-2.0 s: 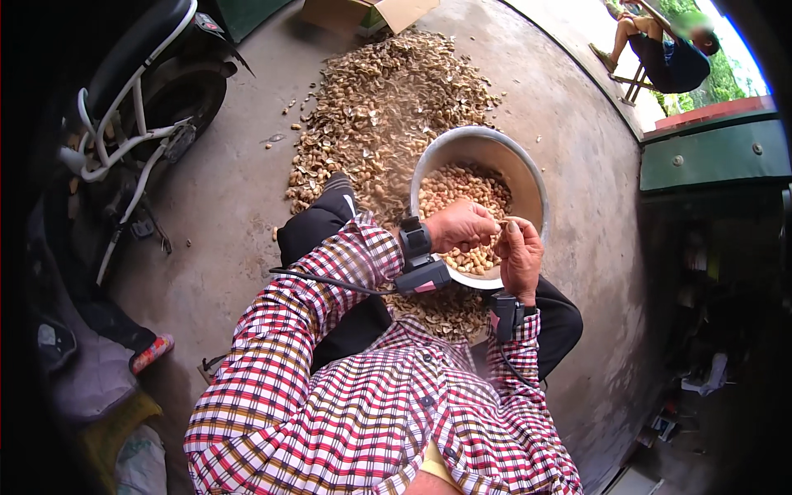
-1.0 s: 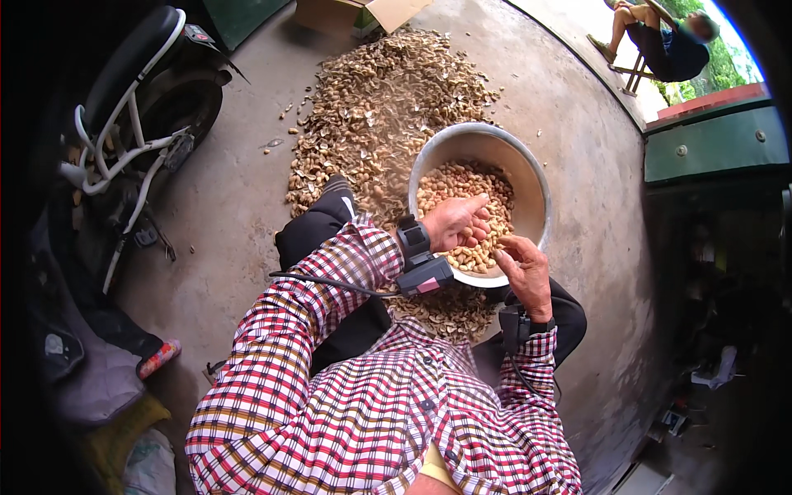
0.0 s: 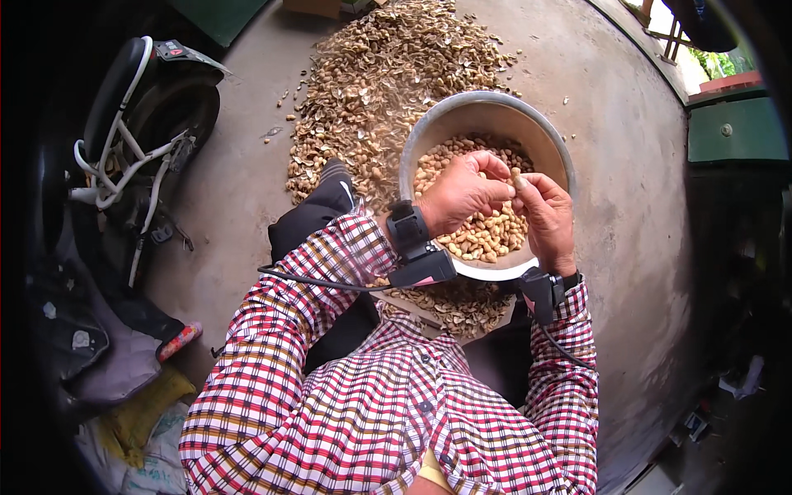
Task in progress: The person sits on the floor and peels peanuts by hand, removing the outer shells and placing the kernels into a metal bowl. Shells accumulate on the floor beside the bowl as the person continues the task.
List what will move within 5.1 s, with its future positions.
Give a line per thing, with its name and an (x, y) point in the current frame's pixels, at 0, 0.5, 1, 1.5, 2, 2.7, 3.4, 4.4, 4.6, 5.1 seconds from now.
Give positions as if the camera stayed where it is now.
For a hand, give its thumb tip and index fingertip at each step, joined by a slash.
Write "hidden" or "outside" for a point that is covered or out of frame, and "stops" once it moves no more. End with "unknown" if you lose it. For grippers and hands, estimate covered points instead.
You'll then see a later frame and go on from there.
peanut pod: (516, 179) (530, 198) (529, 202) (511, 204) (499, 198) (515, 186) hidden hidden (531, 186) (529, 197)
left hand: (514, 188)/(511, 176) (522, 201)/(529, 198) (525, 204)/(527, 200) (507, 208)/(510, 205) (496, 200)/(501, 199) (512, 205)/(520, 198) (519, 210)/(517, 212) (537, 197)/(539, 194) (531, 194)/(531, 184) (527, 200)/(528, 192)
right hand: (520, 178)/(514, 179) (538, 201)/(534, 195) (533, 202)/(533, 210) (512, 204)/(506, 217) (501, 195)/(494, 212) (522, 172)/(507, 170) (502, 210)/(493, 160) (551, 182)/(517, 168) (586, 181)/(543, 170) (538, 185)/(525, 205)

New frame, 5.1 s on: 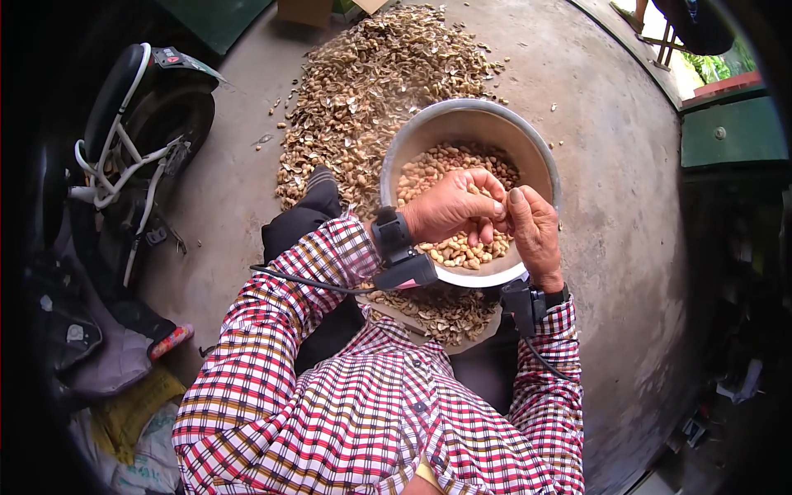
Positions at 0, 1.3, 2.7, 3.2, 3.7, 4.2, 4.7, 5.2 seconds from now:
peanut pod: (506, 202) (494, 188) (522, 189) (527, 201) (486, 200) hidden hidden hidden
peanut pod: hidden hidden hidden hidden hidden (447, 185) (474, 185) (484, 191)
left hand: (503, 205)/(505, 197) (491, 195)/(491, 191) (471, 180)/(468, 188) (472, 177)/(465, 182) (485, 198)/(483, 201) (449, 162)/(458, 169) (467, 180)/(466, 181) (473, 189)/(476, 191)
right hand: (515, 190)/(504, 210) (499, 181)/(490, 203) (539, 180)/(522, 192) (541, 179)/(523, 184) (491, 194)/(486, 197) (441, 248)/(439, 226) (476, 189)/(481, 190) (486, 195)/(483, 204)

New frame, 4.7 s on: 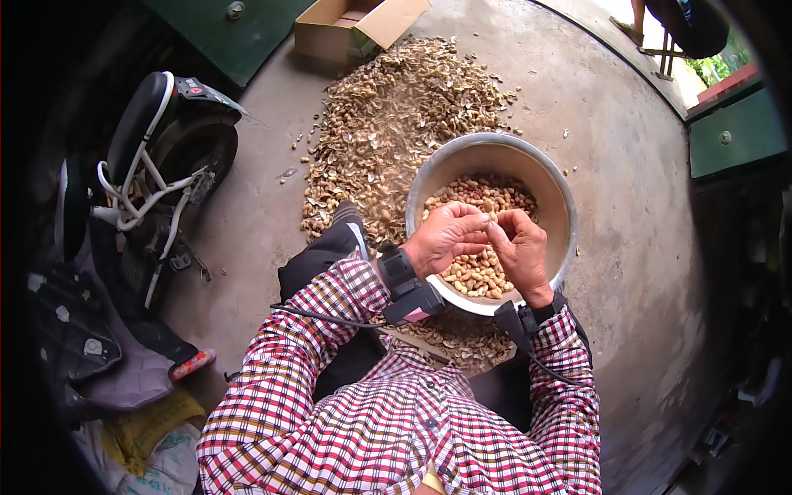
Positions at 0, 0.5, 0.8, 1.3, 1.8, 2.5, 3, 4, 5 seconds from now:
peanut pod: (490, 218) (499, 224) (498, 230) (492, 237) (498, 235) (505, 234) (504, 232) (504, 229) (529, 215)
left hand: (484, 214)/(483, 215) (489, 223)/(492, 224) (492, 236)/(498, 229) (489, 241)/(490, 240) (489, 246)/(492, 241) (501, 235)/(497, 243) (511, 222)/(512, 229) (501, 220)/(504, 222) (488, 209)/(489, 217)
right hand: (492, 222)/(497, 223) (501, 228)/(499, 235) (500, 229)/(502, 240) (492, 239)/(501, 255) (501, 238)/(499, 252) (508, 229)/(505, 243) (542, 219)/(529, 232) (502, 236)/(505, 240) (538, 207)/(525, 216)

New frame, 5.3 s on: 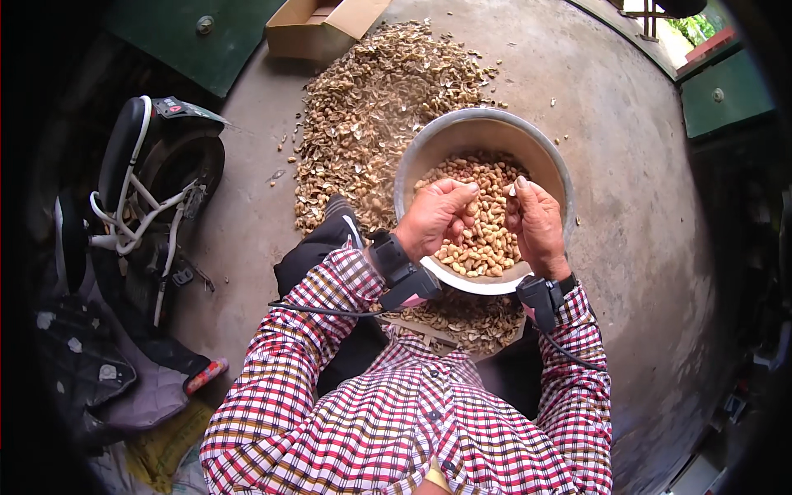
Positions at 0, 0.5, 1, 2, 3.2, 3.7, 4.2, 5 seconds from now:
handful of peanut pods: hidden hidden hidden hidden (488, 250) (515, 200) (490, 210) (509, 208)
left hand: (472, 187)/(471, 195) (489, 228)/(484, 240) (469, 196)/(473, 207) (404, 157)/(419, 164) (418, 171)/(429, 182) (463, 165)/(482, 191) (475, 175)/(498, 186) (499, 174)/(520, 188)
right hand: (519, 180)/(507, 191) (519, 198)/(515, 215) (483, 276)/(488, 267) (489, 260)/(494, 260) (473, 245)/(489, 240) (506, 204)/(510, 194) (517, 206)/(512, 182) (527, 214)/(526, 195)

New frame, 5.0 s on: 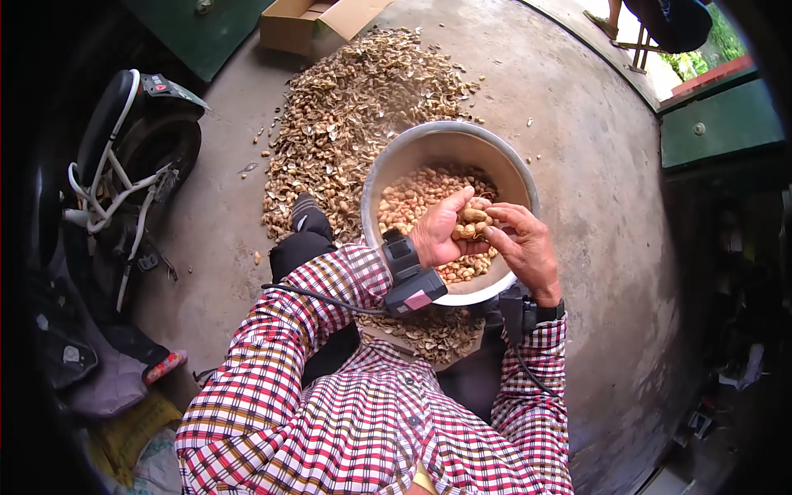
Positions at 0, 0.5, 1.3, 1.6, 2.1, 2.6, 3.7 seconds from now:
handful of peanut pods: (471, 222) (467, 222) (443, 228) hidden hidden hidden (436, 228)
peanut pod: hidden (508, 197) (471, 203) (454, 209) (450, 211) (453, 214) (466, 212)
left hand: (465, 187)/(484, 202) (472, 192)/(483, 197) (463, 200)/(461, 199) (454, 217)/(454, 210) (449, 224)/(452, 215) (451, 226)/(456, 221) (454, 203)/(449, 204)
right hand: (488, 229)/(489, 211) (520, 201)/(506, 202) (475, 200)/(473, 214) (460, 215)/(462, 228) (458, 223)/(445, 214) (458, 223)/(451, 225) (479, 205)/(472, 225)

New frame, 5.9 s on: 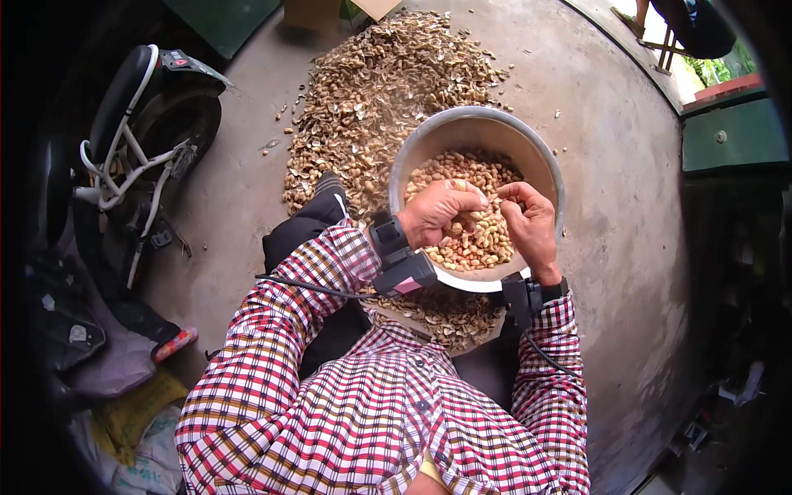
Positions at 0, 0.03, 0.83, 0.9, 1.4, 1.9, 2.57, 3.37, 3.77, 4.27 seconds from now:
peanut pod: hidden hidden hidden hidden hidden (512, 198) (507, 209) (487, 208) (485, 207) (503, 204)
left hand: (485, 201)/(482, 201) (484, 199)/(482, 199) (482, 182)/(481, 187) (483, 183)/(482, 190) (491, 178)/(495, 198) (481, 172)/(489, 196) (495, 204)/(497, 207) (479, 216)/(487, 210) (481, 213)/(486, 210) (496, 208)/(499, 206)
right hand: (502, 201)/(497, 195) (504, 199)/(500, 191) (478, 243)/(476, 233) (486, 226)/(484, 219) (487, 212)/(489, 204) (523, 200)/(523, 191) (513, 212)/(513, 203) (486, 209)/(486, 224) (490, 206)/(487, 225) (508, 198)/(500, 217)

